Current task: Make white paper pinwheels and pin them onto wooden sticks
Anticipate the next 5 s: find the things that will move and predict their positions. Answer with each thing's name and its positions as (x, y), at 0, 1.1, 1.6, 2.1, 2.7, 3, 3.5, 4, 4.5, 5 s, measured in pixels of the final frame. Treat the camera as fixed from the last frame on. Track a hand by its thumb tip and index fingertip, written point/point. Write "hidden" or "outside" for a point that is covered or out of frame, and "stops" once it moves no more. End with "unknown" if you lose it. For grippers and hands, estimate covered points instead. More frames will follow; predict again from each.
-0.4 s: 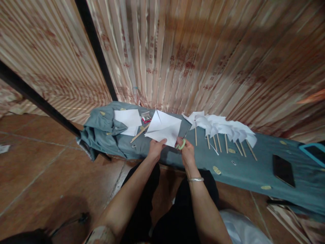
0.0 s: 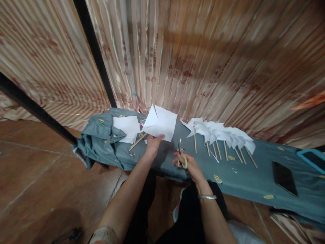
white paper square with diagonal slits: (160, 123) (169, 128) (170, 129) (169, 129) (169, 129) (169, 129) (168, 129) (171, 131) stops
left hand: (166, 135)/(162, 132) (170, 139)/(168, 138) (170, 140)/(168, 139) (170, 140)/(168, 138) (170, 141)/(167, 141) (170, 141)/(168, 141) (169, 141)/(167, 140) (171, 143)/(170, 143) stops
right hand: (177, 154)/(174, 155) (172, 156)/(169, 158) (172, 156)/(168, 157) (172, 156)/(169, 158) (172, 157)/(169, 159) (171, 158)/(169, 159) (170, 159)/(170, 160) (171, 157)/(170, 158) stops

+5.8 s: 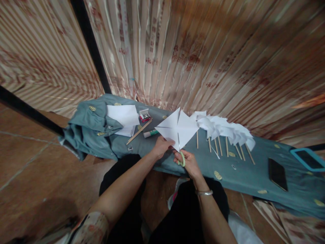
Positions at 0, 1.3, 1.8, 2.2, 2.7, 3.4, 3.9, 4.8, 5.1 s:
white paper square with diagonal slits: (178, 127) (179, 130) (179, 130) (178, 132) (176, 136) (178, 141) (178, 143) (189, 134) (175, 134)
green-handled scissors: (180, 151) (181, 151) (181, 151) (182, 151) (180, 154) (212, 148) (200, 149) (207, 142) (193, 142)
left hand: (176, 143)/(175, 141) (177, 145)/(176, 142) (177, 145)/(176, 143) (177, 145)/(176, 142) (175, 143)/(174, 140) (176, 148)/(177, 144) (177, 151)/(178, 146) (190, 155)/(186, 145) (181, 144)/(176, 138)
right hand: (174, 154)/(174, 156) (173, 154)/(176, 159) (173, 154)/(177, 159) (173, 155)/(177, 158) (172, 160)/(173, 155) (202, 146)/(208, 141) (197, 152)/(201, 141) (196, 142)/(200, 141) (183, 143)/(188, 141)

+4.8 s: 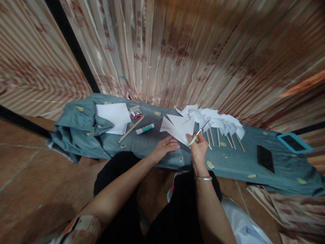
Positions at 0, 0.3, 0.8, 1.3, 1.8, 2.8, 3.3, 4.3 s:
white paper square with diagonal slits: (179, 127) (166, 129) (159, 120) (159, 121) (160, 122) (159, 122) (160, 123) (165, 126)
green-handled scissors: (197, 134) (184, 135) (177, 144) (168, 155) (167, 154) (167, 153) (168, 153) (170, 151)
left hand: (180, 147)/(178, 138) (171, 138)/(167, 133) (162, 130)/(158, 127) (163, 131)/(159, 128) (164, 132)/(160, 129) (163, 131)/(160, 129) (162, 133)/(159, 130) (166, 137)/(164, 133)
right hand: (187, 135)/(191, 133) (174, 136)/(179, 134) (170, 143)/(169, 143) (162, 155)/(161, 160) (162, 155)/(162, 160) (160, 159)/(162, 160) (161, 158)/(163, 159) (162, 155)/(164, 156)

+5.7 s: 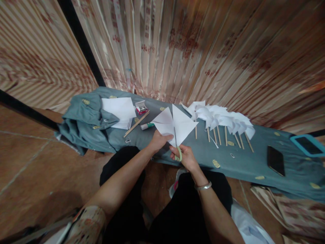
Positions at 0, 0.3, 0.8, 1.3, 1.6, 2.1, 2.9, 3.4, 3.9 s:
white paper square with diagonal slits: (174, 124) (173, 125) (173, 125) (169, 127) (171, 131) (171, 135) (167, 133) stops
green-handled scissors: (177, 146) (177, 147) (176, 147) (185, 157) (196, 152) (197, 144) (196, 143) (198, 145) (198, 145)
green and white glue stick: (149, 125) (149, 125) (149, 125) (149, 125) (149, 125) (149, 125) (149, 125) (149, 125) (143, 118)
white glue stick cap: (144, 127) (144, 127) (144, 127) (144, 127) (144, 127) (144, 127) (144, 127) (144, 127) (140, 118)
left hand: (174, 136)/(172, 133) (174, 137)/(172, 133) (173, 137)/(172, 133) (171, 135)/(168, 132) (170, 140)/(168, 135) (165, 139)/(165, 128) (170, 149)/(171, 140) stops
right hand: (168, 148)/(171, 153) (168, 147)/(172, 153) (168, 149)/(172, 153) (178, 164)/(180, 160) (192, 155)/(197, 151) (197, 147)/(200, 146) (196, 143)/(197, 141) (159, 130)/(155, 126) (147, 124)/(144, 120)

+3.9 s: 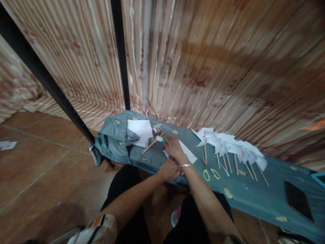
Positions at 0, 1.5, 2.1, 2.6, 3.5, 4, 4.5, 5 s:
green and white glue stick: (164, 140) (198, 159) (194, 150) (190, 151) (187, 151) stops
white glue stick cap: (159, 138) (160, 149) stops
left hand: (183, 171)/(184, 162) (160, 151)/(162, 146) (178, 163)/(181, 157) (183, 171)/(184, 161) stops
right hand: (164, 144)/(162, 140) (201, 157)/(200, 160) (195, 148)/(195, 152) (187, 151)/(188, 153) (184, 152)/(186, 151) stops

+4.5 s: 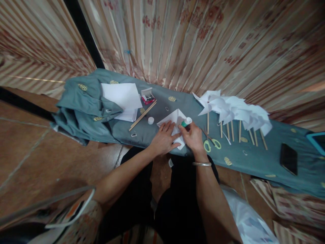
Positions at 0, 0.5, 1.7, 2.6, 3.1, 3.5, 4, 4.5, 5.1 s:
green and white glue stick: (185, 123) (184, 123) (186, 122) (187, 123) (185, 123) (184, 123) (195, 121) (201, 121) (182, 126)
left hand: (180, 145)/(181, 133) (180, 145)/(182, 133) (179, 145)/(181, 134) (180, 145)/(181, 134) (180, 145)/(181, 134) (180, 145)/(180, 134) (179, 145)/(181, 135) (172, 136)/(173, 124) (156, 122)/(155, 116)
right hand: (180, 125)/(182, 125) (179, 124)/(181, 124) (180, 122)/(184, 121) (181, 124)/(184, 123) (180, 124)/(183, 125) (178, 124)/(182, 123) (189, 122)/(192, 122) (210, 118)/(205, 122) (184, 127)/(186, 125)

